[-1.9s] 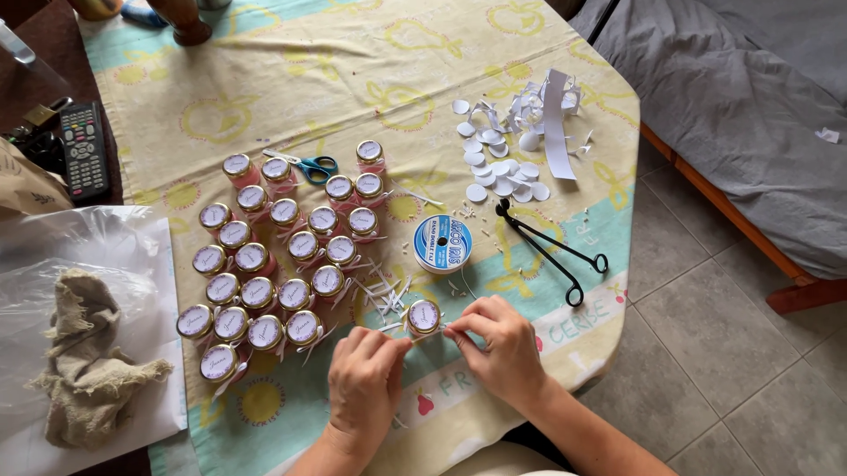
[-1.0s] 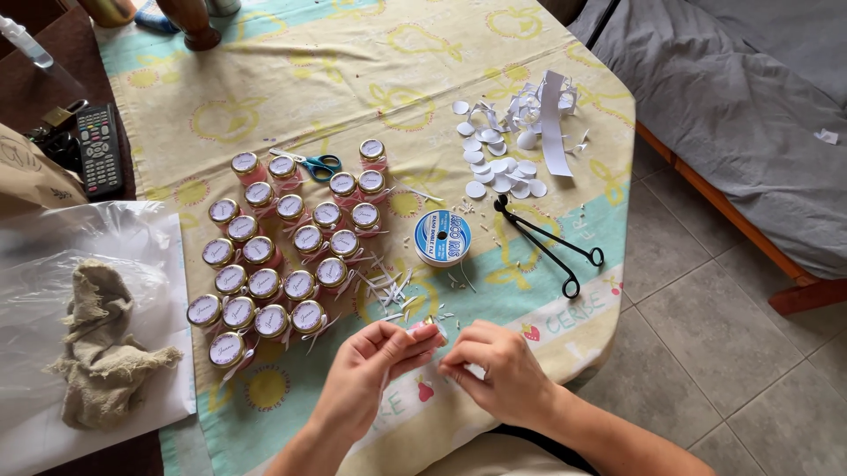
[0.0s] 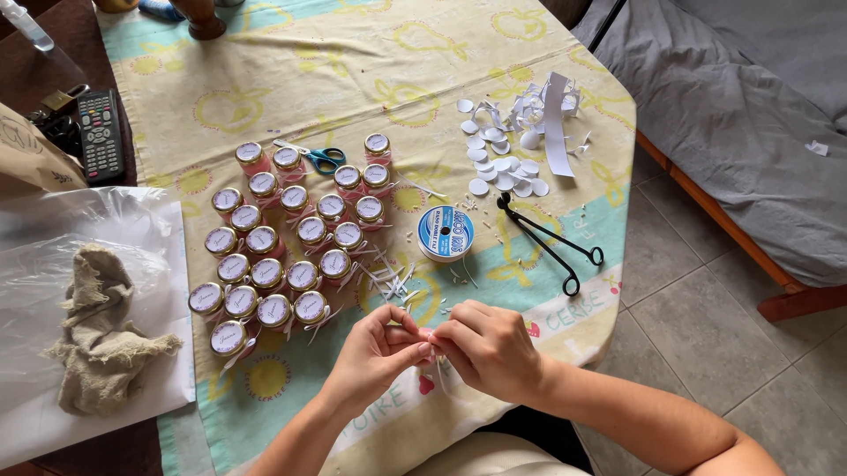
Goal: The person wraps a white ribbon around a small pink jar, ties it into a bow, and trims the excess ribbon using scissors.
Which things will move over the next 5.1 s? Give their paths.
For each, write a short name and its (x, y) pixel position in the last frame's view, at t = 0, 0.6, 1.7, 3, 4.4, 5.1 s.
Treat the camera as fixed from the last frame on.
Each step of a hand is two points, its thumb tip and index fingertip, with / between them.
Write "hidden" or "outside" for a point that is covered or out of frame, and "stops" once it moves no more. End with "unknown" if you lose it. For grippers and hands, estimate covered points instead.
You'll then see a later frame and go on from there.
small pink jar with gold lid: (426, 346) (429, 347) (421, 344) (421, 328) (406, 313) (406, 315)
thin white ribbon piece: (434, 349) (427, 344) (417, 338) (416, 328) (399, 304) (402, 307)
left hand: (430, 346)/(413, 336) (427, 347)/(409, 344) (419, 345)/(411, 341) (400, 348)/(396, 307) (411, 335)/(394, 303) (414, 337)/(394, 304)
right hand: (434, 336)/(444, 337) (428, 338)/(439, 341) (428, 334)/(431, 337) (452, 347)/(455, 318) (426, 332)/(407, 291) (421, 327)/(407, 304)

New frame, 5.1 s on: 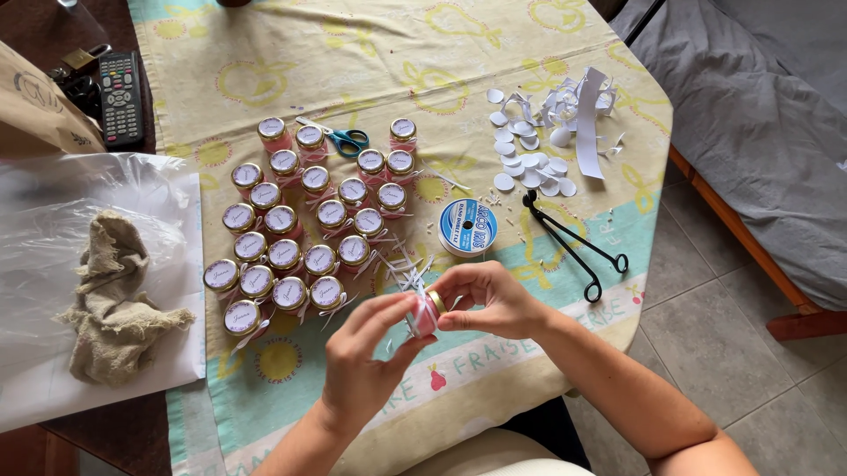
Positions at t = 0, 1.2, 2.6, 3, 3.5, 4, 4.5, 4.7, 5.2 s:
small pink jar with gold lid: (425, 312) (422, 315) (448, 319) (448, 338) (456, 349) (454, 348) (455, 350) (458, 352) (450, 347)
thin white ribbon piece: (422, 303) (417, 306) (441, 340) (453, 338) (461, 343) (452, 337) (454, 365) (454, 363) (457, 342)
left hand: (432, 335)/(414, 300) (426, 345)/(410, 297) (423, 339)/(422, 340) (422, 336)/(429, 341) (457, 348)/(444, 350) (438, 335)/(442, 339) (441, 344)/(446, 332) (437, 345)/(448, 330) (440, 336)/(442, 335)
right hand: (439, 326)/(425, 299) (439, 334)/(426, 293) (445, 350)/(459, 349) (471, 342)/(478, 343) (469, 344)/(467, 348) (456, 338)/(452, 331) (446, 349)/(450, 355) (452, 345)/(458, 360) (465, 347)/(466, 345)

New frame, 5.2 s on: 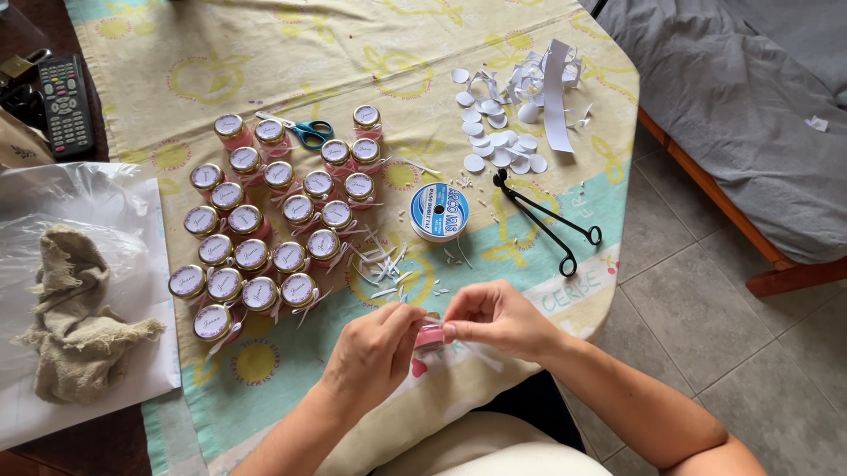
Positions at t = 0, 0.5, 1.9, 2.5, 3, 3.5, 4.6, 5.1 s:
small pink jar with gold lid: (429, 332) (430, 332) (427, 334) (429, 331) (429, 328) (425, 332) (405, 303) (389, 281)
thin white ribbon piece: (435, 327) (426, 324) (439, 334) (424, 330) (424, 323) (423, 334) (398, 300) (389, 286)
left hand: (418, 323)/(420, 321) (415, 323)/(425, 313) (442, 368)/(428, 339) (427, 325)/(416, 330) (424, 323)/(418, 326) (417, 327)/(412, 327) (411, 313)/(408, 290) (398, 291)/(393, 264)
right hand: (443, 331)/(445, 329) (421, 328)/(419, 326) (421, 327)/(426, 329) (426, 326)/(426, 327) (424, 319)/(423, 320) (422, 317)/(436, 317) (410, 315)/(387, 284) (389, 275)/(397, 281)

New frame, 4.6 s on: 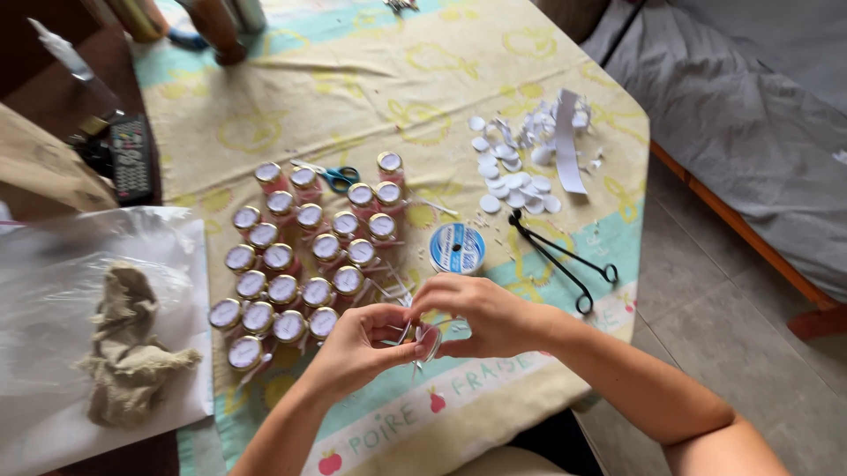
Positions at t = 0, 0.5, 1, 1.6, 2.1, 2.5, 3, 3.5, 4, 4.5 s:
small pink jar with gold lid: (423, 338) (409, 317) (413, 318) (412, 313) (402, 306) (408, 322) (408, 321) (412, 312) (424, 319) (439, 341)
thin white ribbon piece: (417, 336) (409, 322) (415, 317) (409, 313) (404, 301) (408, 322) (404, 320) (407, 313) (416, 320) (432, 340)
left hand: (430, 348)/(427, 326) (417, 327)/(413, 301) (419, 331)/(411, 303) (403, 323)/(406, 300) (407, 317)/(400, 290) (415, 333)/(412, 305) (421, 335)/(409, 303) (398, 314)/(394, 292) (408, 322)/(410, 337) (435, 329)/(422, 365)
right hand: (429, 350)/(408, 319) (410, 312)/(417, 317) (423, 301)/(423, 303) (420, 338)/(407, 298) (421, 304)/(417, 255) (418, 324)/(409, 318) (413, 313)/(414, 317) (411, 338)/(407, 293) (413, 348)/(430, 309) (440, 324)/(450, 336)

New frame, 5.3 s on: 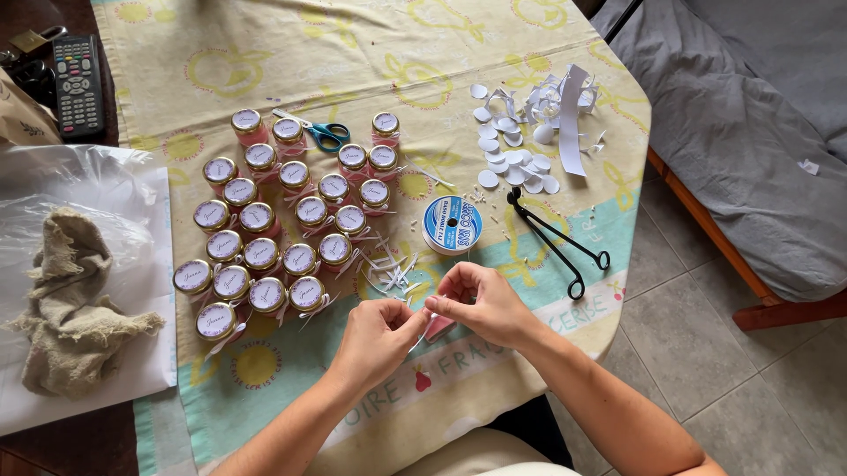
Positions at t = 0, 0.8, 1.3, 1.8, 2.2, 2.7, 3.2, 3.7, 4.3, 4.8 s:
small pink jar with gold lid: (437, 323) (438, 322) (440, 322) (438, 318) (439, 314) (420, 308) (422, 305) (429, 315) (420, 307) (422, 317)
thin white ribbon piece: (426, 323) (429, 325) (432, 320) (433, 319) (437, 319) (421, 302) (425, 298) (431, 313) (426, 306) (421, 311)
left hand: (432, 309)/(413, 343) (424, 310)/(425, 337) (425, 315)/(427, 335) (428, 317)/(422, 338) (423, 305)/(413, 294) (423, 312)/(421, 295) (426, 315)/(424, 292) (431, 328)/(434, 303) (423, 319)/(423, 295) (421, 321)/(424, 299)
right hand: (426, 303)/(440, 298) (437, 304)/(435, 301) (433, 307)/(433, 304) (441, 305)/(449, 304) (441, 336)/(443, 301) (431, 365)/(442, 291) (469, 312)/(461, 293) (447, 308)/(441, 308) (492, 270)/(491, 248) (585, 276)/(583, 246)

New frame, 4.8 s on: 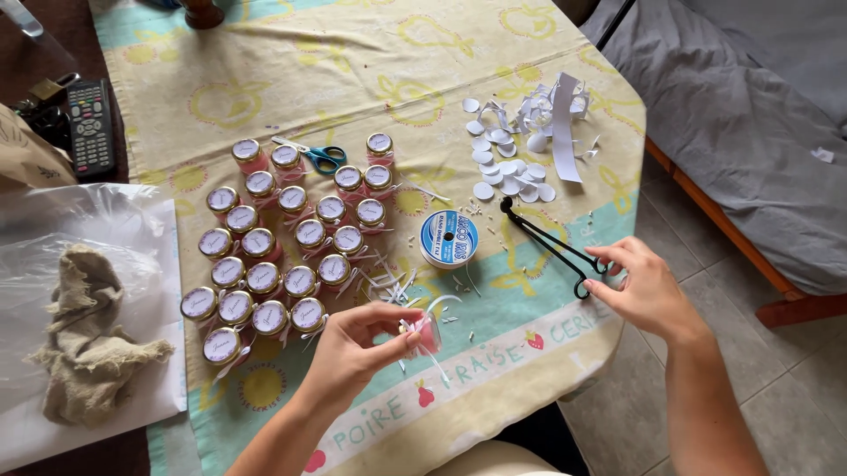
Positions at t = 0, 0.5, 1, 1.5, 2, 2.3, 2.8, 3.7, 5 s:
small pink jar with gold lid: (421, 335) (427, 351) (432, 369) (429, 372) (434, 388) (437, 379) (424, 355) (428, 360) (417, 355)
thin white ribbon piece: (420, 328) (418, 346) (418, 356) (415, 358) (420, 368) (426, 368) (439, 351) (440, 349) (429, 345)
black wick-trimmer scissors: (552, 246) (561, 285) (527, 359) (521, 351) (518, 354) (520, 358) (525, 367) (523, 378) (520, 378)
left hand: (419, 339)/(422, 316) (414, 340)/(432, 328) (416, 354)/(438, 345) (415, 354)/(436, 347) (423, 373)/(444, 364) (431, 368)/(447, 356) (437, 363)/(440, 332) (434, 360)/(443, 339) (431, 356)/(438, 338)
right hand: (586, 283)/(583, 253) (598, 325)/(595, 308) (579, 403)/(560, 349) (576, 395)/(560, 336) (574, 396)/(555, 334) (582, 403)/(560, 345) (585, 411)/(572, 362) (583, 424)/(571, 380) (579, 423)/(569, 387)

